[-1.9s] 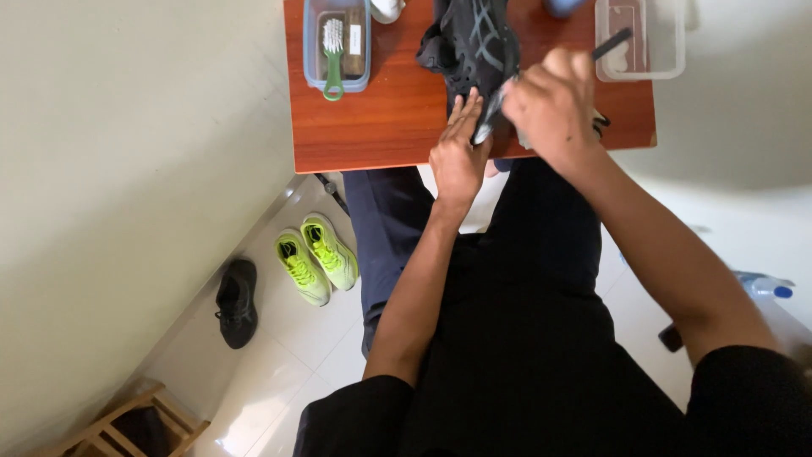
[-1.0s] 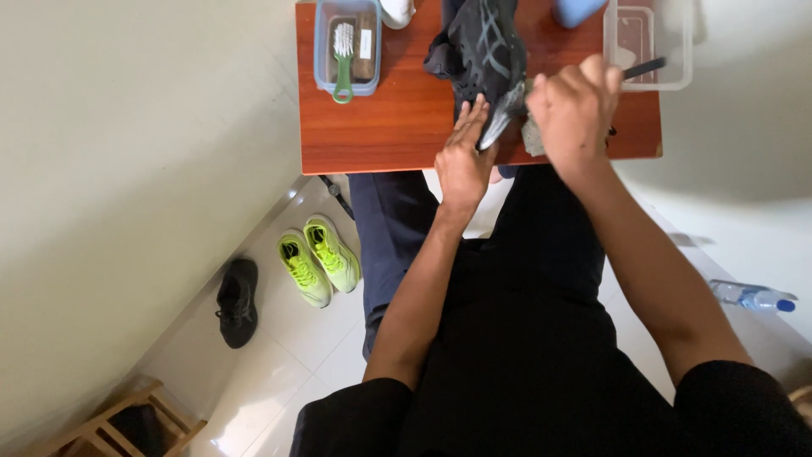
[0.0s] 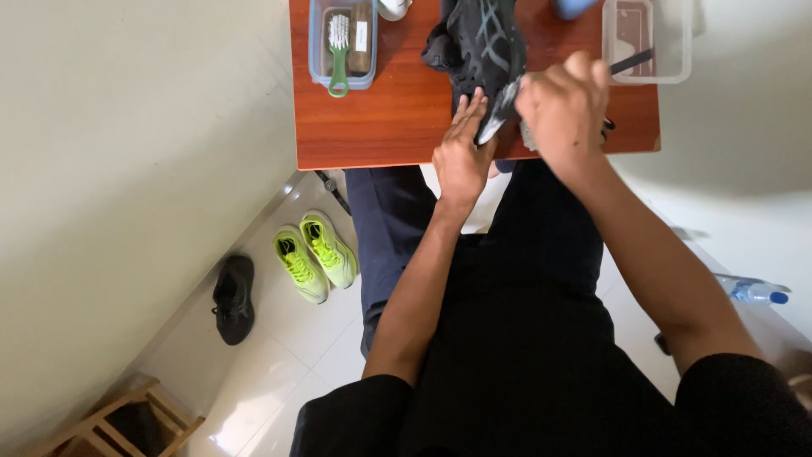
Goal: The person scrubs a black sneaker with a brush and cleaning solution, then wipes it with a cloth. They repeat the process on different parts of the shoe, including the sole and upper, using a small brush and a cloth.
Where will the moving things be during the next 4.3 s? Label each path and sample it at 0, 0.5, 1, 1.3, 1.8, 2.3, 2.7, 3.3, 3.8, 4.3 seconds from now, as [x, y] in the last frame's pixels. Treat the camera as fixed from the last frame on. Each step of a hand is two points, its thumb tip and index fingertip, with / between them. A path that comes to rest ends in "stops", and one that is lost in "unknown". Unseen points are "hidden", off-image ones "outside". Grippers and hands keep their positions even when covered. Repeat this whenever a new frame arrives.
black long-handled brush: [579, 79] [591, 75] [569, 89] [588, 67] [589, 65] [567, 86] [574, 81] [548, 95] [582, 67] [584, 65]
right hand: [529, 75]/[539, 93] [545, 59]/[557, 89] [516, 84]/[531, 99] [542, 52]/[553, 78] [541, 52]/[552, 75] [515, 83]/[532, 106] [519, 71]/[528, 89] [502, 90]/[513, 110] [529, 61]/[542, 76] [537, 49]/[551, 72]

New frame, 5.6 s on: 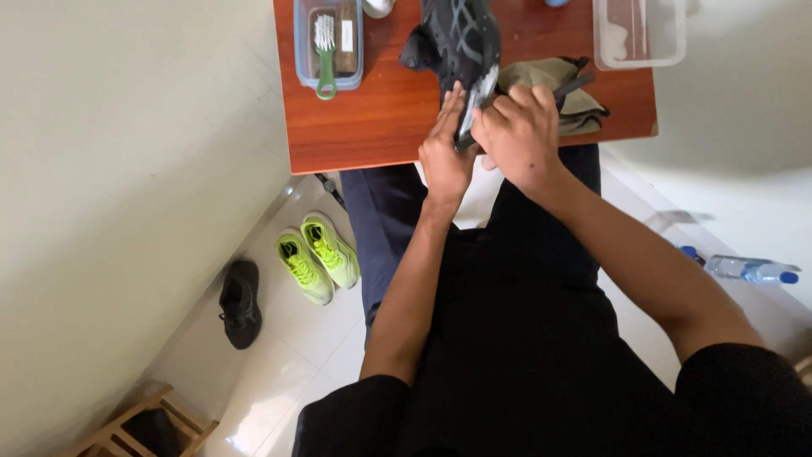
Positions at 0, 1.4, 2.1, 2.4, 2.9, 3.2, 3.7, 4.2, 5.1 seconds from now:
black sneaker with grey stripes: [459, 30] [452, 18] [452, 18] [452, 18] [452, 18] [456, 15] [458, 13] [456, 14] [452, 16]
black long-handled brush: [530, 109] outside outside stops
olive cloth with black trim: [553, 91] [580, 37] outside [555, 47] [496, 26] [495, 38] [490, 51] [490, 97] [482, 96]
left hand: [477, 141]/[464, 93] [564, 96]/[557, 82] [563, 78]/[569, 77] [534, 116]/[535, 107] [455, 136]/[442, 104] [455, 133]/[452, 111] [456, 137]/[458, 112] [450, 140]/[455, 111] [444, 157]/[435, 129]
right hand: [487, 101]/[497, 124] outside [591, 47]/[572, 15] [535, 127]/[517, 111] [509, 80]/[496, 83] [521, 100]/[500, 100] [512, 101]/[490, 105] [503, 153]/[479, 145] [483, 118]/[493, 129]

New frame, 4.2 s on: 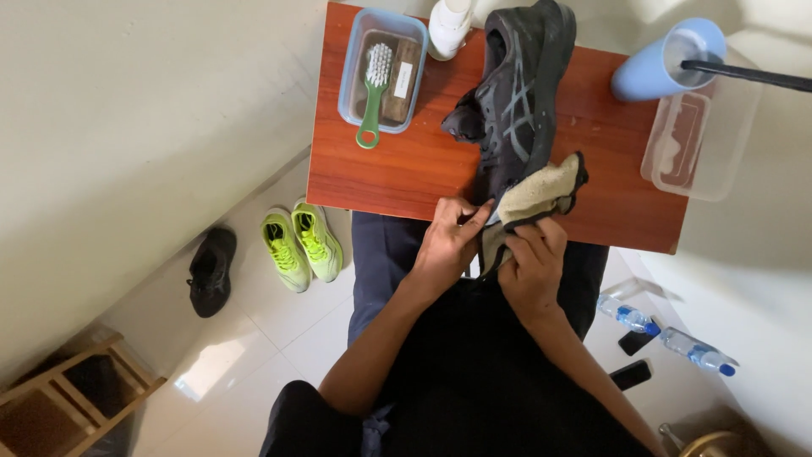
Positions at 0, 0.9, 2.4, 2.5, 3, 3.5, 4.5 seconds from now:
black long-handled brush: [741, 74] [741, 74] [741, 74] [741, 74] [753, 79] [640, 153] [551, 197]
olive cloth with black trim: [533, 203] [531, 219] [564, 199] [564, 197] [552, 209] stops
left hand: [478, 224]/[492, 201] [471, 254]/[471, 227] [615, 237]/[611, 219] [611, 240]/[608, 220] [598, 234]/[597, 228] [511, 220]/[491, 168] [514, 216]/[503, 167]
right hand: [527, 256]/[506, 241] [526, 247]/[533, 263] [633, 155]/[650, 152] [718, 114]/[727, 111] [709, 60]/[723, 71] [602, 152]/[640, 161] [504, 209]/[543, 210]

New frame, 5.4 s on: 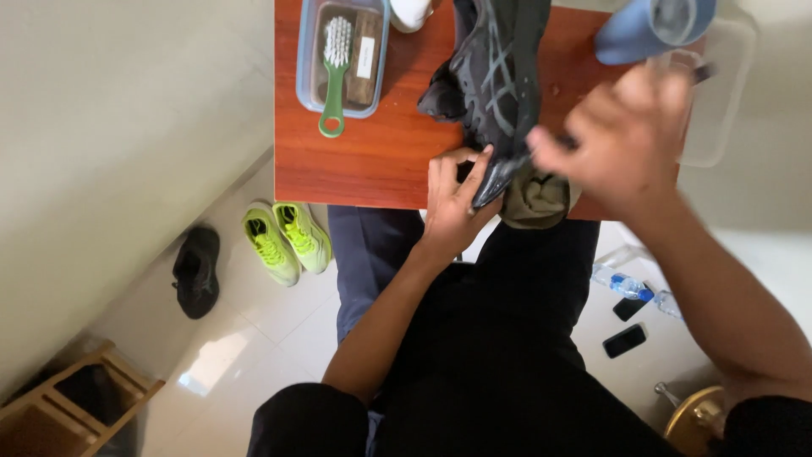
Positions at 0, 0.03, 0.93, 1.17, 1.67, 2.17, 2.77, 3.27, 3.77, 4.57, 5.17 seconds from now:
black long-handled brush: [599, 124] [609, 113] [566, 177] [606, 151] [775, 27] [758, 20] [739, 13] stops
olive cloth with black trim: [538, 197] [538, 197] [538, 197] [538, 197] [538, 197] [548, 172] [550, 184] [516, 209] [501, 165] [506, 167] [511, 161]
left hand: [499, 189]/[490, 148] [501, 188]/[490, 149] [508, 190]/[489, 146] [500, 190]/[490, 146] [568, 201]/[576, 177] [587, 217]/[586, 189] [571, 222]/[574, 223] [489, 231]/[496, 230] [509, 193]/[479, 170] [503, 188]/[487, 153] [516, 174]/[518, 147]
right hand: [543, 127]/[589, 136] [554, 108]/[607, 125] [514, 173]/[537, 179] [567, 140]/[587, 156] outside/[791, 0] unknown

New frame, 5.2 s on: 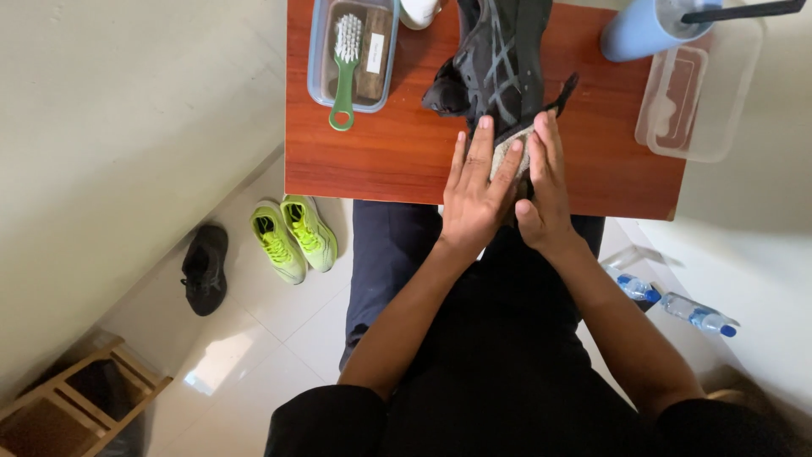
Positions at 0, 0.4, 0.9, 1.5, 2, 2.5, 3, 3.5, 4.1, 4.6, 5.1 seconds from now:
black sneaker with grey stripes: [501, 61] [501, 62] [501, 63] [502, 63] [501, 68] [503, 70] [506, 67] [506, 67] [520, 84] [514, 92] [520, 85]
black long-handled brush: [737, 13] [737, 13] [737, 13] [737, 13] [737, 13] [737, 13] [737, 13] [737, 13] [752, 9] [728, 34] [717, 43]
olive cloth with black trim: [514, 157] [514, 158] [513, 159] [515, 159] [511, 166] [521, 160] [535, 181] [556, 190] [553, 153] stops
left hand: [519, 169]/[521, 142] [515, 169]/[519, 141] [524, 172]/[521, 141] [527, 177]/[520, 143] [522, 181]/[517, 155] [526, 189]/[523, 156] [524, 172]/[537, 151] [538, 209]/[504, 180] [489, 188]/[489, 164] [487, 193]/[474, 143] [504, 172]/[483, 125]
right hand: [517, 206]/[533, 132] [512, 205]/[534, 132] [509, 205]/[535, 133] [506, 204]/[537, 135] [514, 203]/[538, 133] [534, 175]/[563, 110] [548, 161]/[545, 151] [636, 157]/[627, 146] [731, 18]/[741, 11] [716, 6]/[730, 24] [755, 36]/[779, 87]

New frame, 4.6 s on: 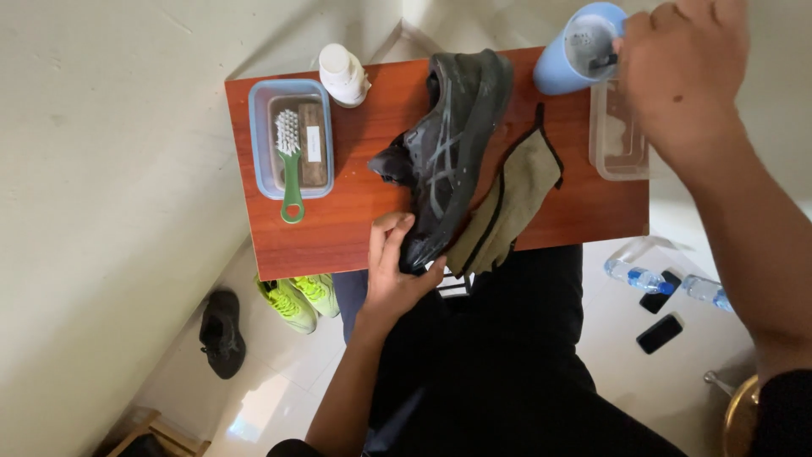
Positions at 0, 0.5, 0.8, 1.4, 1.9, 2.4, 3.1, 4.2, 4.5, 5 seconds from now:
black long-handled brush: [653, 51] [645, 60] [646, 66] [675, 139] [669, 142] [668, 113] [674, 132] [690, 127] stops
clear plastic container: [628, 121] [628, 121] [628, 121] [628, 121] [648, 101] [651, 99] [656, 101] [642, 103] stops
left hand: [440, 255]/[413, 217] [445, 244]/[412, 207] [458, 244]/[433, 214] [623, 190]/[631, 183] [624, 169]/[623, 173] [612, 174]/[634, 170] [647, 177]/[644, 153] [629, 169]/[657, 159] [628, 163]/[663, 156] [622, 157]/[652, 154]
right hand: [628, 35]/[649, 47] [675, 56]/[711, 101] [682, 69]/[695, 109] [694, 176]/[681, 169] [690, 181]/[697, 161] [684, 141]/[685, 132] [704, 161]/[689, 155] [720, 162]/[705, 149] stops

